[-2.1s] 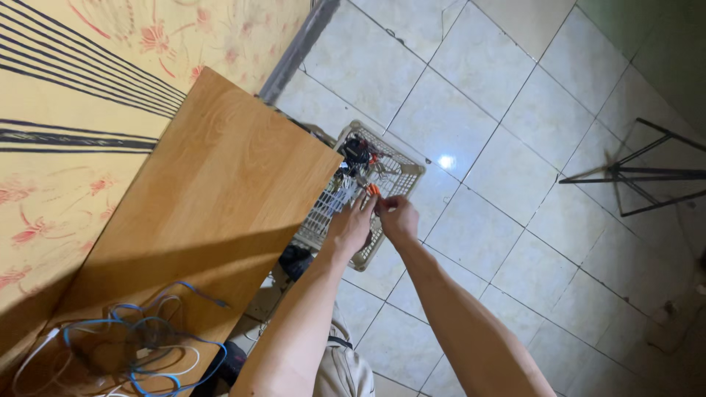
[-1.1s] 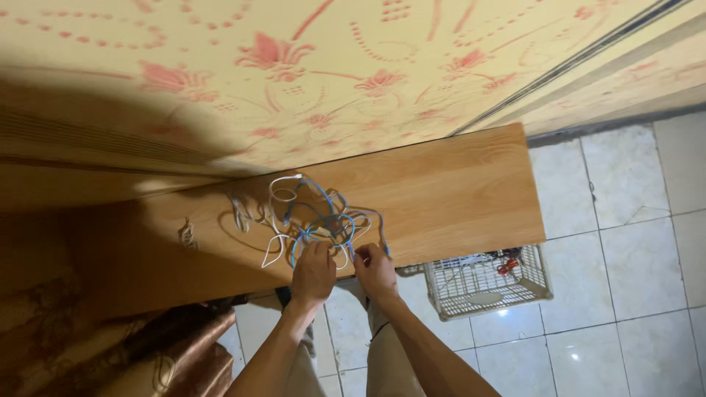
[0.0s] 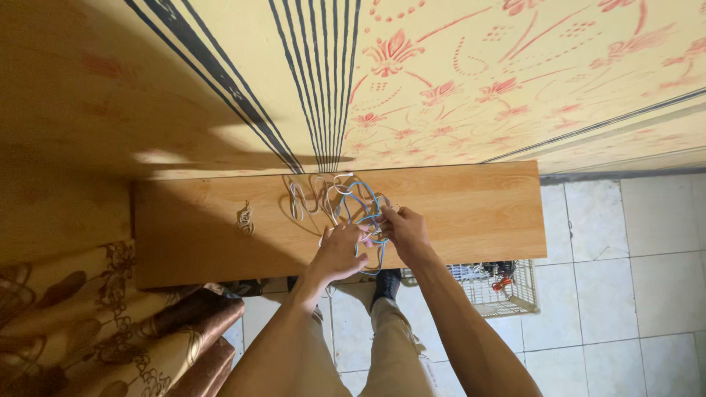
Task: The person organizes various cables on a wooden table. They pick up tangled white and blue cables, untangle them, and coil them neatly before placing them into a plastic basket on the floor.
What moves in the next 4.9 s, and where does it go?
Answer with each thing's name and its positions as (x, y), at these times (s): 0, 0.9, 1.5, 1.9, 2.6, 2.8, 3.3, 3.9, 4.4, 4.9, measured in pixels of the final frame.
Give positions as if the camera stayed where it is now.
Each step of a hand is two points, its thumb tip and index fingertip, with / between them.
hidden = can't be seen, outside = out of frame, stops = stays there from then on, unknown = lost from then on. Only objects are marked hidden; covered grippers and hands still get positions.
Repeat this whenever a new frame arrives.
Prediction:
white cable: (344, 210) (356, 249) (364, 264) (372, 260) (339, 238) (337, 237) (347, 237) (343, 230) (312, 205) (315, 208)
dark blue cable: (372, 218) (395, 255) (413, 259) (402, 297) (379, 305) (382, 312) (382, 321) (379, 294) (372, 254) (340, 298)
left hand: (365, 250)/(365, 238) (341, 206)/(349, 207) (323, 201)/(332, 230) (396, 265)/(351, 235) (346, 192)/(347, 189) (337, 192)/(342, 195) (324, 181)/(329, 191) (334, 185)/(327, 186) (319, 191)/(312, 191) (325, 190)/(318, 193)
right hand: (386, 207)/(386, 216) (359, 267)/(360, 261) (377, 248)/(388, 259) (391, 249)/(364, 247) (358, 279)/(356, 245) (365, 249)/(342, 249) (369, 239)/(348, 229) (361, 253)/(373, 232) (411, 206)/(404, 195) (380, 261)/(362, 247)

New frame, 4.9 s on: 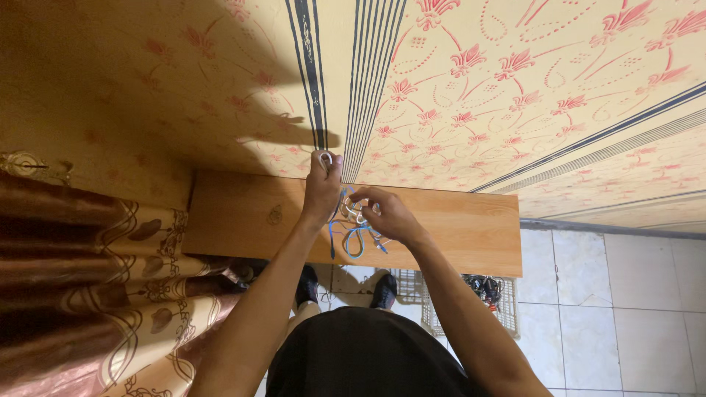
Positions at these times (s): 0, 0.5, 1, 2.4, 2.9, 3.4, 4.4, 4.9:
white cable: (330, 168) (332, 169) (351, 176) (357, 181) (334, 173) (354, 185) (337, 175) (349, 190)
dark blue cable: (335, 223) (347, 223) hidden (349, 271) stops
left hand: (337, 157)/(332, 162) (343, 160)/(338, 164) (354, 176)/(346, 178) (376, 180)/(373, 175) (357, 175)/(345, 179) (378, 197)/(358, 190) (358, 176)/(347, 179) (375, 202)/(363, 191)
right hand: (364, 209)/(354, 200) (348, 209)/(345, 193) (399, 166)/(390, 174) (376, 169)/(363, 163) (368, 203)/(372, 220) (374, 178)/(364, 182) (362, 206)/(362, 229) (375, 181)/(361, 182)

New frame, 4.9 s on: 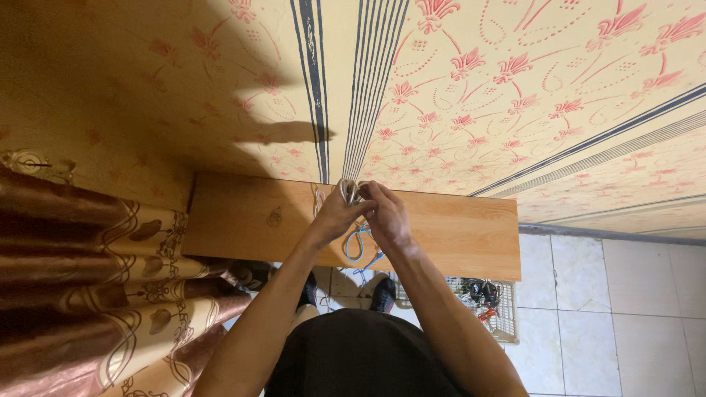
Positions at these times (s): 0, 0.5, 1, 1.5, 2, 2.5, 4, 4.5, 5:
white cable: (350, 192) (340, 196) (311, 203) (285, 219) (275, 214) (280, 200) (344, 188) (345, 179) (354, 197)
tan rubber band: hidden hidden hidden hidden (290, 201) (286, 204) (346, 200) (355, 190) (351, 199)
left hand: (375, 203)/(364, 192) (352, 198)/(332, 176) (318, 210)/(308, 185) (281, 223)/(279, 214) (272, 222)/(270, 218) (279, 201)/(279, 195) (341, 196)/(339, 158) (347, 190)/(341, 164) (339, 207)/(342, 166)
right hand: (375, 183)/(361, 184) (352, 189)/(343, 181) (305, 194)/(307, 189) (283, 208)/(284, 214) (294, 199)/(298, 204) (288, 204)/(289, 206) (350, 203)/(350, 204) (379, 195)/(372, 182) (344, 204)/(343, 199)

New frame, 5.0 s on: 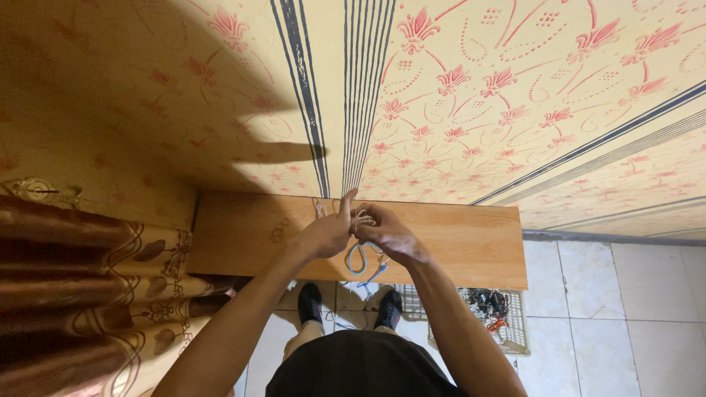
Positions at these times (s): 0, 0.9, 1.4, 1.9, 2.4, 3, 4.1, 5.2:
white cable: (363, 219) (357, 211) (388, 229) (440, 255) (449, 318) (468, 336) stops
dark blue cable: (357, 287) (357, 287) (357, 287) (357, 287) hidden hidden (353, 308) (353, 255)
tan rubber band: (360, 222) (361, 218) (389, 232) (432, 262) hidden hidden hidden hidden
left hand: (349, 230)/(349, 189) (358, 223)/(355, 199) (388, 227)/(379, 208) (430, 260)/(426, 238) (431, 327)/(441, 311) (432, 352)/(447, 334) (347, 296)/(350, 287) (348, 236)/(358, 246)
right hand: (353, 229)/(352, 222) (366, 219)/(364, 200) (400, 238)/(402, 231) (439, 270)/(440, 268) (447, 330)/(450, 329) (443, 352)/(448, 352) (353, 296)/(355, 303) (360, 252)/(360, 250)

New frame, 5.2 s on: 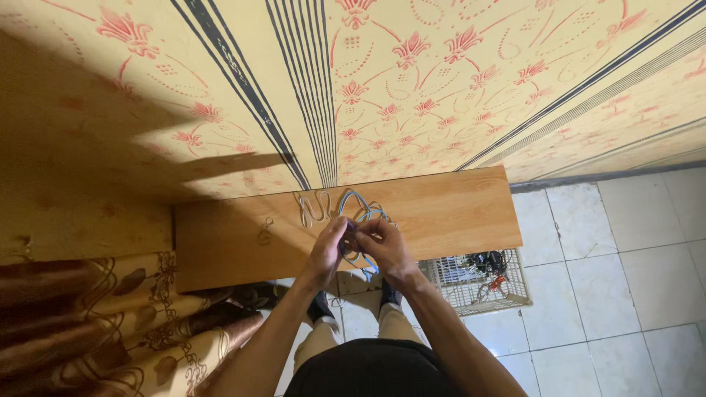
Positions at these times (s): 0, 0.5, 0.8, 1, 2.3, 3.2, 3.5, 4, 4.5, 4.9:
dark blue cable: (351, 237) (334, 249) (331, 248) (334, 254) (330, 250) (312, 232) (330, 251) (336, 252) (316, 244) (324, 254)
left hand: (341, 219)/(354, 228) (315, 214)/(323, 229) (348, 243)/(339, 242) (364, 259)/(343, 243) (340, 235)/(340, 240) (321, 224)/(328, 229) (337, 239)/(341, 244) (346, 246)/(347, 245) (326, 235)/(332, 235) (332, 242)/(329, 242)
right hand: (357, 235)/(357, 233) (344, 260)/(353, 270) (356, 241)/(351, 251) (348, 248)/(340, 252) (354, 243)/(347, 248) (354, 252)/(355, 267) (357, 243)/(348, 248) (345, 239)/(343, 239) (345, 252)/(332, 278) (354, 246)/(351, 257)

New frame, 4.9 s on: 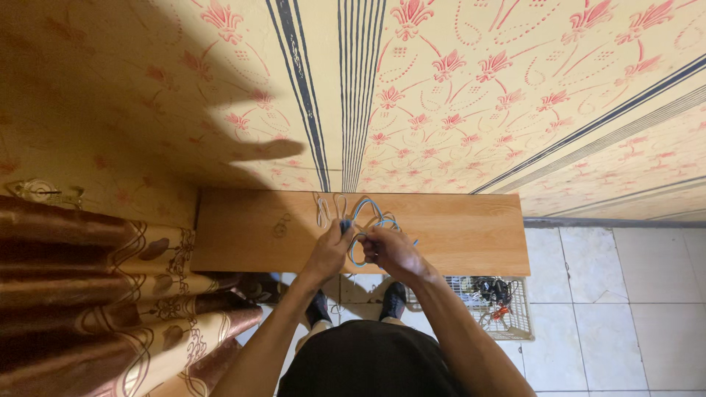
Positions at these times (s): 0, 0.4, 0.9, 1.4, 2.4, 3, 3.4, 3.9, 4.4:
dark blue cable: (345, 227) (355, 220) (336, 211) (344, 217) (329, 233) (289, 226) (283, 223) (292, 213) (318, 215)
tan rubber band: hidden hidden hidden hidden hidden (288, 202) (300, 211) (297, 219) (322, 224)
left hand: (351, 225)/(347, 226) (356, 223)/(360, 223) (344, 213)/(347, 218) (351, 221)/(350, 223) (331, 248)/(324, 219) (286, 233)/(283, 235) (282, 228)/(278, 231) (293, 217)/(290, 220) (317, 222)/(312, 222)
right hand: (370, 229)/(366, 239) (367, 220)/(359, 222) (357, 230)/(348, 253) (369, 217)/(362, 228) (325, 233)/(323, 226) (301, 212)/(305, 217) (302, 210)/(308, 213) (301, 220)/(305, 220) (335, 221)/(330, 226)

